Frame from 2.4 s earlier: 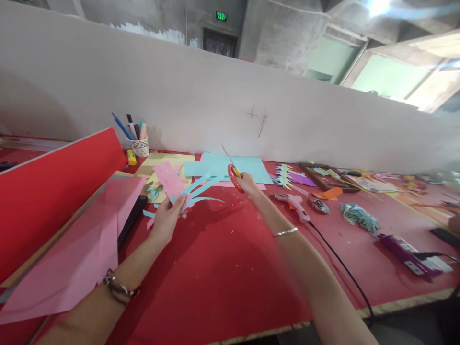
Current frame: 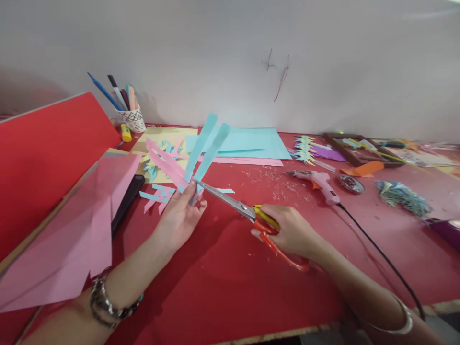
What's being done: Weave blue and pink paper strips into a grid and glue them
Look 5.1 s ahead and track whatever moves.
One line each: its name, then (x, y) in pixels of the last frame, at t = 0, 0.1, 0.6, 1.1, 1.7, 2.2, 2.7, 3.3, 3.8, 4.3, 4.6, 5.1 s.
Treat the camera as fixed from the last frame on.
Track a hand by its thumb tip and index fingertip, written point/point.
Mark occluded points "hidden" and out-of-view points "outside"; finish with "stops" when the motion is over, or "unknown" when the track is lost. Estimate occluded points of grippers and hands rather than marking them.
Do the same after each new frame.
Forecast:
scissors with red and yellow handles: (252, 214) (252, 214) (252, 215) (256, 211) (262, 201) (259, 202) (256, 208) (255, 207) (256, 207) (254, 210) stops
left hand: (200, 177)/(191, 183) (199, 177)/(191, 183) (200, 177)/(192, 183) (199, 176)/(190, 184) (195, 183)/(195, 183) (200, 184)/(194, 194) (197, 182)/(194, 193) (197, 178)/(191, 189) (193, 179)/(192, 183) stops
right hand: (249, 232)/(264, 228) (249, 232)/(264, 228) (249, 234)/(270, 230) (252, 226)/(275, 225) (260, 216)/(272, 212) (257, 219)/(257, 206) (255, 225)/(258, 208) (254, 226)/(258, 206) (254, 225)/(258, 207) (253, 228)/(257, 210) (253, 228)/(258, 212) (254, 229)/(263, 221)

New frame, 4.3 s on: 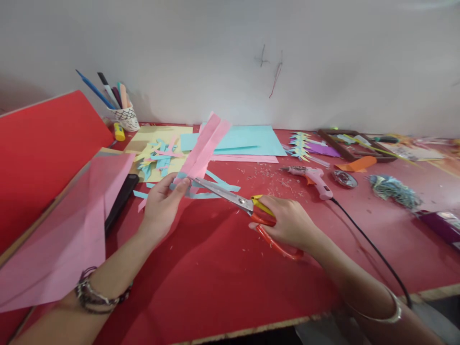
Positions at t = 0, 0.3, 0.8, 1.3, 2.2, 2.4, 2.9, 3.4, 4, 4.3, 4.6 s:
scissors with red and yellow handles: (249, 206) (248, 206) (248, 207) (258, 201) (284, 179) (275, 185) (265, 188) (244, 207) (298, 180) (288, 186) (281, 189)
woven blue and pink paper strips: (185, 181) (185, 181) (185, 181) (180, 179) (165, 174) (137, 189) (214, 238) (232, 233) (253, 194) (246, 199) (242, 204)
left hand: (189, 179)/(189, 181) (189, 178)/(189, 179) (190, 179)/(189, 180) (186, 174)/(183, 181) (168, 158)/(161, 178) (161, 164)/(148, 192) (223, 242)/(222, 241) (240, 226)/(237, 226) (188, 173)/(205, 192) (231, 219)/(227, 213) (234, 212)/(234, 214)
right hand: (247, 224)/(251, 206) (247, 224)/(253, 208) (248, 224)/(257, 217) (252, 217)/(274, 215) (289, 184)/(277, 204) (281, 192)/(272, 210) (249, 215)/(261, 214) (240, 236)/(245, 224) (261, 201)/(276, 201) (253, 207)/(267, 206) (247, 213)/(262, 211)

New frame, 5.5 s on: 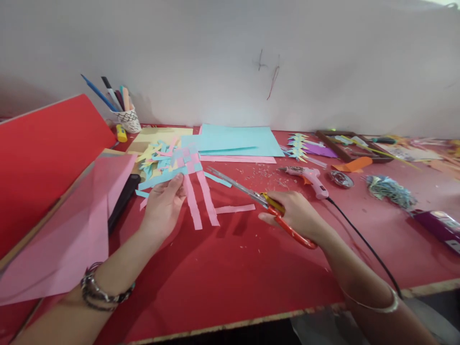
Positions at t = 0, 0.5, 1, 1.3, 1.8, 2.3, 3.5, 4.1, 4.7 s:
scissors with red and yellow handles: (262, 201) (258, 208) (257, 207) (257, 206) (260, 206) (267, 187) (273, 186) (257, 203) (254, 208)
woven blue and pink paper strips: (188, 161) (189, 161) (188, 161) (188, 161) (189, 161) (189, 162) (216, 176) (187, 156) (191, 157)
ragged pink paper offcut: (208, 199) (210, 198) (210, 201) (209, 202) (198, 201) (187, 200) (246, 230) stops
pink paper offcut: (193, 204) (193, 206) (196, 204) (196, 204) (196, 206) (197, 209) (221, 218) (205, 199) (210, 201)
right hand: (259, 214)/(280, 212) (256, 221)/(277, 218) (253, 221)/(276, 218) (254, 220)/(277, 217) (256, 217)/(281, 215) (254, 206)/(270, 205) (244, 210)/(260, 206) (252, 215)/(274, 211) (249, 225)/(270, 217)

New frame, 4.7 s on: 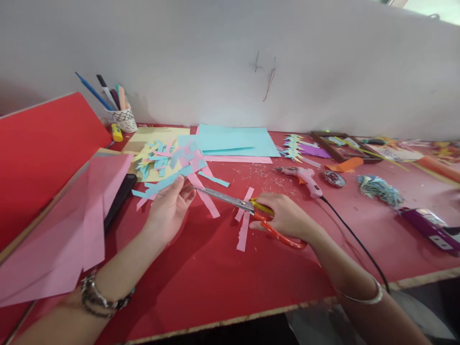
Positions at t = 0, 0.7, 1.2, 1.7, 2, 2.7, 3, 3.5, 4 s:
scissors with red and yellow handles: (250, 207) (252, 207) (253, 207) (264, 190) (263, 186) (276, 182) (269, 186) (292, 167) (344, 198)
woven blue and pink paper strips: (188, 157) (191, 157) (191, 158) (215, 178) (239, 214) (243, 213) (237, 222) (234, 215) (233, 213)
pink paper offcut: (208, 200) (206, 205) (195, 206) (218, 179) (231, 164) hidden hidden hidden hidden
left hand: (187, 171)/(182, 178) (187, 174)/(184, 180) (187, 172)/(183, 182) (199, 190)/(196, 194) (218, 219)/(228, 213) (216, 212)/(217, 219) (232, 222)/(223, 236) (228, 216)/(217, 232) (226, 216)/(217, 230)
right hand: (246, 224)/(266, 216) (246, 222)/(269, 216) (248, 220)/(273, 215) (257, 200)/(276, 206) (257, 198)/(258, 211) (251, 206)/(262, 203) (242, 214)/(255, 209) (277, 180)/(285, 192) (348, 210)/(360, 199)

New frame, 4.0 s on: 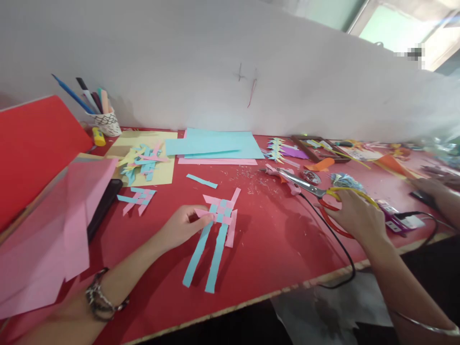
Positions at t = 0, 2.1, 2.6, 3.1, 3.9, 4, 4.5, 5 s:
scissors with red and yellow handles: (318, 194) (315, 183) (315, 181) (300, 169) (188, 149) (186, 148) (182, 127) (261, 170)
woven blue and pink paper strips: (221, 212) (222, 211) (222, 212) (223, 213) (220, 215) (221, 213) (213, 204) (190, 176)
left hand: (214, 215)/(206, 229) (216, 214)/(208, 227) (215, 214)/(205, 228) (214, 216)/(206, 229) (212, 216)/(205, 229) (211, 215)/(206, 228) (207, 206)/(196, 220) (186, 184)/(182, 200)
right hand: (322, 203)/(331, 194) (320, 195)/(330, 188) (319, 192)/(330, 186) (293, 176)/(300, 169) (177, 161)/(199, 162) (173, 161)/(196, 163) (170, 127)/(190, 150) (256, 176)/(265, 188)

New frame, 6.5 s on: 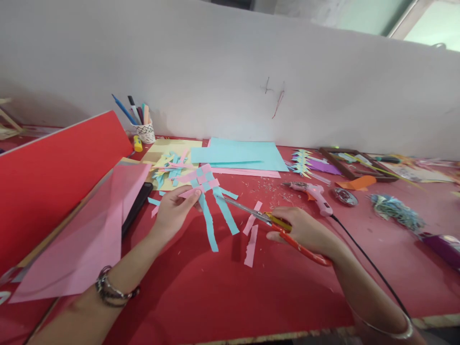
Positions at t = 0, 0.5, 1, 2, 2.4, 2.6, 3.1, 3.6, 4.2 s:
scissors with red and yellow handles: (267, 219) (268, 220) (269, 220) (271, 220) (269, 215) (275, 197) (268, 207) (268, 206) (278, 206)
woven blue and pink paper strips: (204, 179) (205, 180) (205, 181) (200, 178) (199, 177) (210, 187) (232, 208) (219, 196) (195, 177)
long blue paper offcut: (229, 217) (229, 216) (227, 214) (210, 199) (217, 207) (227, 210) (248, 217) (256, 237) (263, 236)
left hand: (200, 192)/(203, 199) (201, 193)/(202, 202) (201, 193)/(200, 204) (200, 190)/(199, 198) (199, 190)/(196, 197) (214, 199)/(209, 205) (238, 219)/(232, 226) (227, 209)/(221, 214) (202, 187)/(192, 200)
right hand: (265, 233)/(284, 232) (266, 234)/(285, 232) (266, 233)/(289, 231) (265, 232)/(292, 228) (265, 229)/(289, 226) (261, 217)/(271, 223) (243, 234)/(255, 231) (247, 228)/(259, 230) (268, 222)/(285, 223)

